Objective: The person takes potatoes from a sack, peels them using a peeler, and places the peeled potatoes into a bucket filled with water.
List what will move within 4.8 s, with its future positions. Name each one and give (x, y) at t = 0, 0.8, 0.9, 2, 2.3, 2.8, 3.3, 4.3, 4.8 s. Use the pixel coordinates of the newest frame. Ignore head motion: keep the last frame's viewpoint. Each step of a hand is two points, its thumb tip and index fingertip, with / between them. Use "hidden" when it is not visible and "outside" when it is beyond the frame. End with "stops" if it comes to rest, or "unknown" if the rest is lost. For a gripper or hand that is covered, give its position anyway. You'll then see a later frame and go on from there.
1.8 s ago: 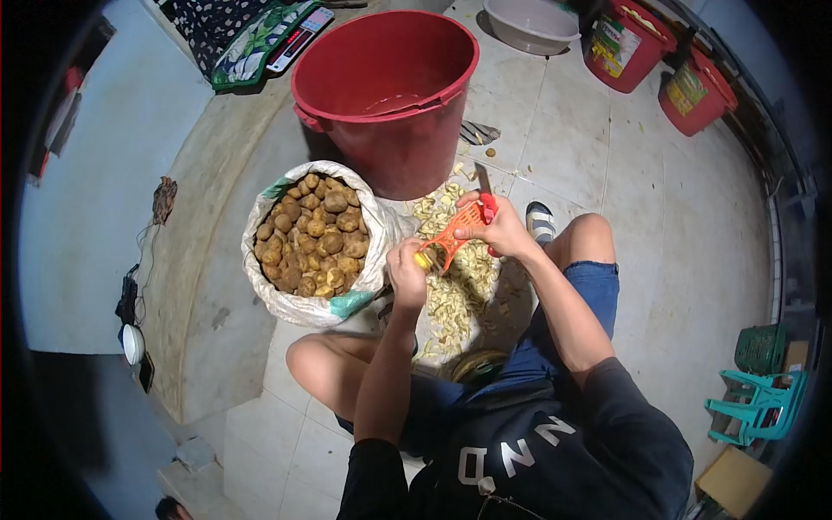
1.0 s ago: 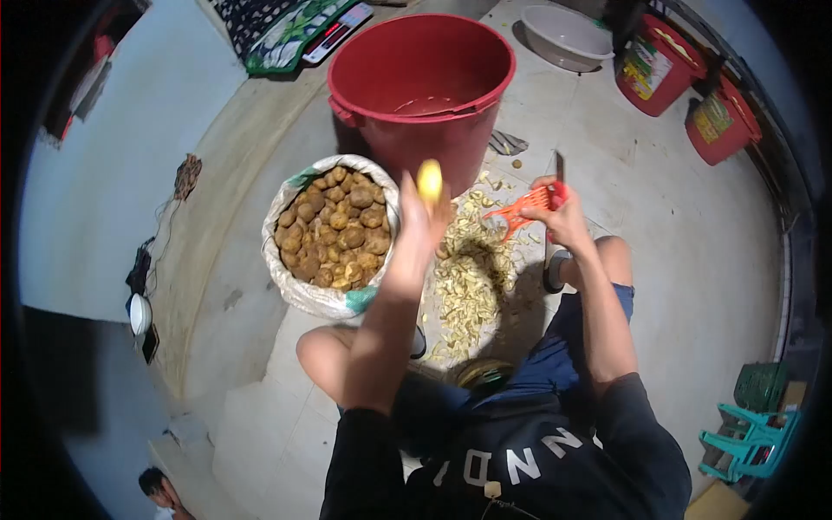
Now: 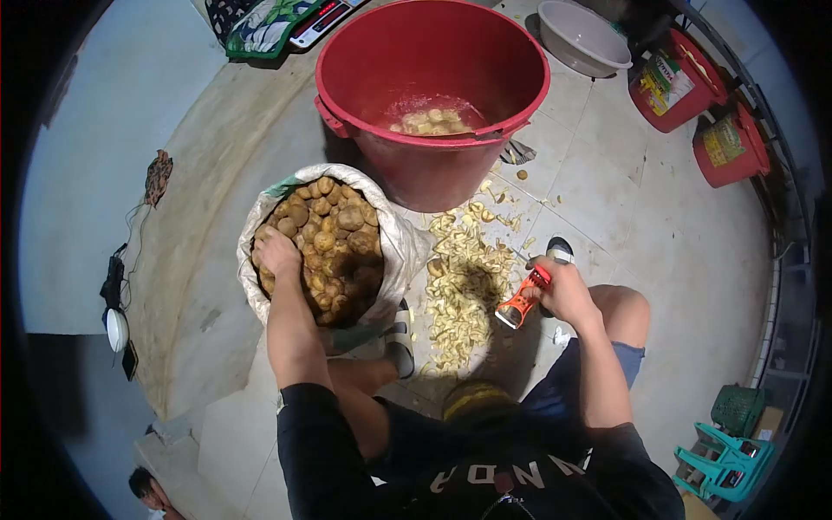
orange peeler: (523, 300) (517, 311) (520, 305) (473, 342) (483, 343) (486, 329) (483, 336) (526, 288) (530, 291)
red-handled knife: (537, 270) (548, 276) (553, 272) (482, 315) (481, 328) (493, 297) (482, 310) (572, 262) (574, 270)
oblong potato: hidden (463, 220) (479, 225) (454, 305) (461, 310) (458, 310) (454, 315) (473, 337) (478, 330)
left hand: (281, 238)/(272, 234) (435, 211)/(456, 206) (465, 208)/(483, 210) (468, 325)/(447, 281) (465, 328)/(447, 293) (462, 329)/(455, 292) (452, 331)/(454, 300) (456, 356)/(475, 315) (467, 350)/(474, 306)
right hand: (528, 291)/(539, 273) (523, 301)/(535, 275) (529, 299)/(542, 274) (482, 331)/(485, 309) (487, 336)/(489, 319) (496, 314)/(499, 305) (498, 321)/(493, 306) (523, 294)/(536, 266) (524, 300)/(538, 272)

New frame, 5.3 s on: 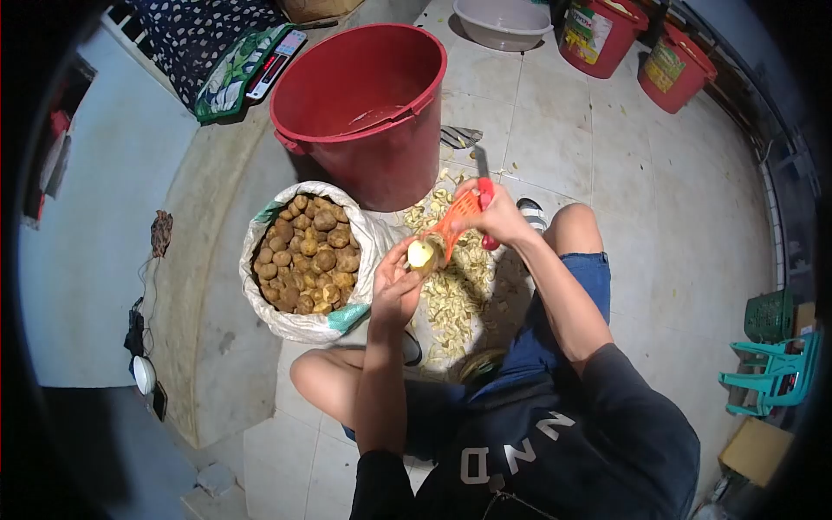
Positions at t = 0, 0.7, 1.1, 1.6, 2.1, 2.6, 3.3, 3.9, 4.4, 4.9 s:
orange peeler: (455, 218) (457, 213) (455, 224) (450, 231) (455, 216) (440, 220) (441, 237) (446, 219) (436, 235) (445, 219)
red-handled knife: (485, 186) (487, 181) (483, 191) (480, 195) (486, 185) (476, 192) (466, 202) (481, 189) (459, 203) (473, 189)
oblong potato: (421, 255) (418, 257) (415, 257) (417, 256) (415, 245) (398, 266) (411, 267) (379, 259) (404, 267) (414, 270)
left hand: (421, 272)/(417, 237) (414, 282)/(411, 241) (411, 278)/(412, 241) (412, 272)/(413, 239) (406, 266)/(412, 236) (381, 249)/(375, 238) (390, 253)/(375, 239) (357, 244)/(376, 242) (392, 249)/(396, 253) (404, 254)/(405, 258)
right hand: (452, 220)/(461, 196) (454, 223)/(460, 197) (449, 232)/(456, 203) (445, 239)/(450, 210) (452, 219)/(459, 192) (440, 214)/(449, 196) (438, 232)/(444, 210) (448, 215)/(459, 198) (435, 236)/(441, 216) (442, 230)/(445, 207)

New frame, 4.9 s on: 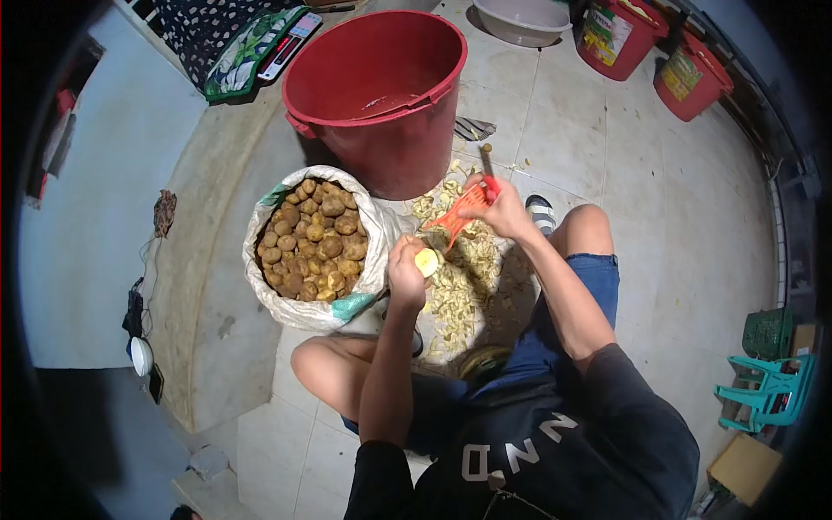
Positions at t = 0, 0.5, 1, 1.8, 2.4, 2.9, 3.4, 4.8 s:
orange peeler: (460, 212) (460, 209) (488, 207) (474, 231) (472, 216) (463, 232) (468, 230) (478, 204)
red-handled knife: (490, 183) (495, 186) (520, 182) (490, 204) (504, 189) (482, 194) (486, 196) (508, 174)
oblong potato: (425, 263) (421, 259) (344, 64) hidden hidden hidden hidden hidden
round potato: hidden hidden hidden (308, 226) (414, 231) (445, 262) (451, 263) (431, 254)
left hand: (415, 245)/(417, 250) (412, 246)/(420, 257) (385, 115)/(392, 115) (315, 223)/(309, 223) (419, 244)/(411, 213) (444, 281)/(440, 243) (452, 283)/(447, 246) (433, 268)/(430, 239)
right hand: (456, 223)/(461, 200) (460, 209)/(470, 189) (489, 205)/(499, 187) (476, 225)/(482, 202) (469, 221)/(478, 196) (462, 237)/(467, 209) (468, 237)/(473, 202) (472, 214)/(478, 189)

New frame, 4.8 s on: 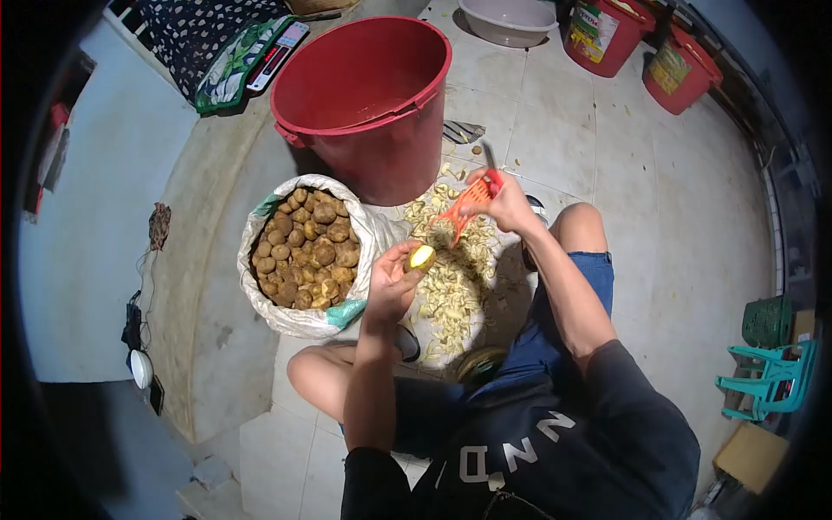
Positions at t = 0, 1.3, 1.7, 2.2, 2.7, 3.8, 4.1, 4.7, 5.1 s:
orange peeler: (465, 207) (456, 221) (463, 203) (465, 204) (459, 218) (455, 217) (451, 219) (469, 195) (450, 216)
round potato: (420, 259) (421, 253) (421, 254) (425, 255) (426, 257) (418, 253) (417, 249) (410, 247) (374, 249)
left hand: (422, 272)/(419, 244) (424, 268)/(416, 238) (423, 266)/(415, 238) (426, 264)/(420, 238) (432, 272)/(426, 244) (421, 261)/(407, 238) (417, 258)/(403, 233) (412, 259)/(399, 236) (347, 249)/(379, 235)

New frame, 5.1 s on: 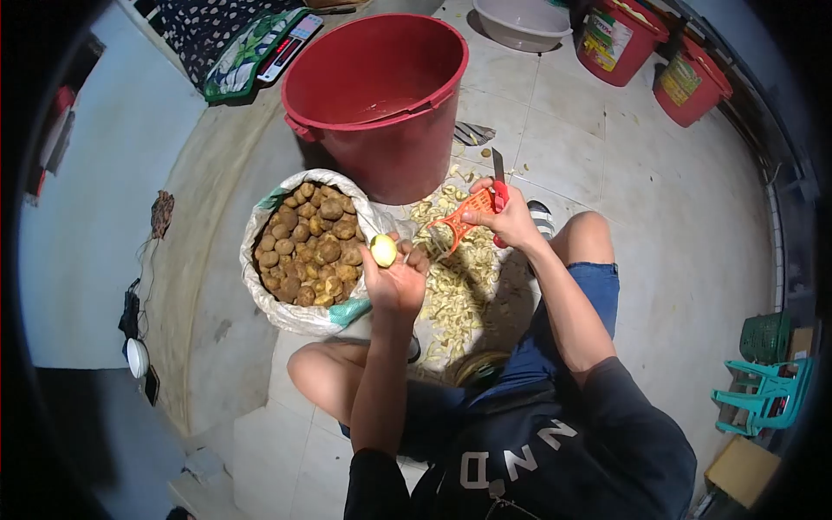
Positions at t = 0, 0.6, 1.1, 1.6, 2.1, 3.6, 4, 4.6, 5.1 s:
orange peeler: (463, 220) (457, 219) (461, 212) (448, 242) (506, 199) (477, 227) (467, 238) (463, 232) (473, 226)
red-handled knife: (501, 188) (491, 194) (492, 186) (481, 214) (541, 174) (492, 200) (489, 212) (493, 205) (502, 198)
round potato: (383, 250) (419, 264) (421, 265) (418, 265) (333, 75) hidden hidden hidden hidden
brown potato: hidden hidden hidden hidden hidden (305, 203) (398, 232) (409, 260) (430, 268)
left hand: (356, 248)/(390, 236) (401, 251)/(417, 255) (396, 248)/(419, 255) (396, 247)/(416, 247) (394, 120)/(419, 121) (309, 205)/(300, 190) (406, 242)/(395, 207) (416, 270)/(405, 242) (437, 280)/(432, 252)
right hand: (462, 219)/(472, 197) (452, 229)/(460, 206) (454, 218)/(463, 193) (451, 243)/(457, 214) (505, 196)/(516, 177) (479, 219)/(486, 199) (470, 235)/(484, 215) (460, 237)/(467, 217) (462, 242)/(470, 215)

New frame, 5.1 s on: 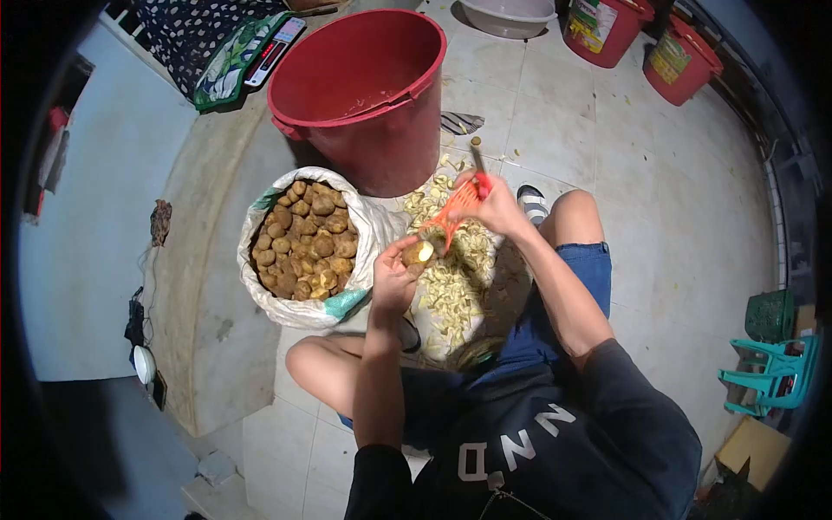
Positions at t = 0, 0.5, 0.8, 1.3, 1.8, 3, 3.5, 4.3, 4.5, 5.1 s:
orange peeler: (455, 209) (453, 211) (437, 229) (442, 228) (454, 202) (475, 203) (478, 207) (436, 224) (435, 230) (455, 211)
red-handled knife: (482, 179) (479, 182) (460, 192) (465, 189) (486, 172) (505, 170) (504, 177) (462, 190) (459, 190) (483, 177)
brown potato: (417, 253) (409, 240) (418, 256) (423, 257) (483, 252) stops
brown potato: hidden hidden hidden hidden hidden hidden hidden (409, 240) (417, 257) (416, 253)
left hand: (424, 265)/(418, 238) (408, 249)/(405, 230) (420, 268)/(409, 233) (426, 271)/(419, 237) (381, 244)/(386, 234) (350, 260)/(342, 257) (345, 265)/(336, 256) (405, 249)/(399, 222) (420, 270)/(410, 234) (414, 266)/(415, 231)
right hand: (445, 225)/(451, 198) (448, 212)/(458, 193) (436, 229)/(442, 203) (441, 230)/(446, 204) (452, 200)/(461, 182) (475, 197)/(483, 180) (476, 202)/(486, 186) (434, 230)/(442, 209) (434, 231)/(440, 206) (451, 217)/(456, 190)

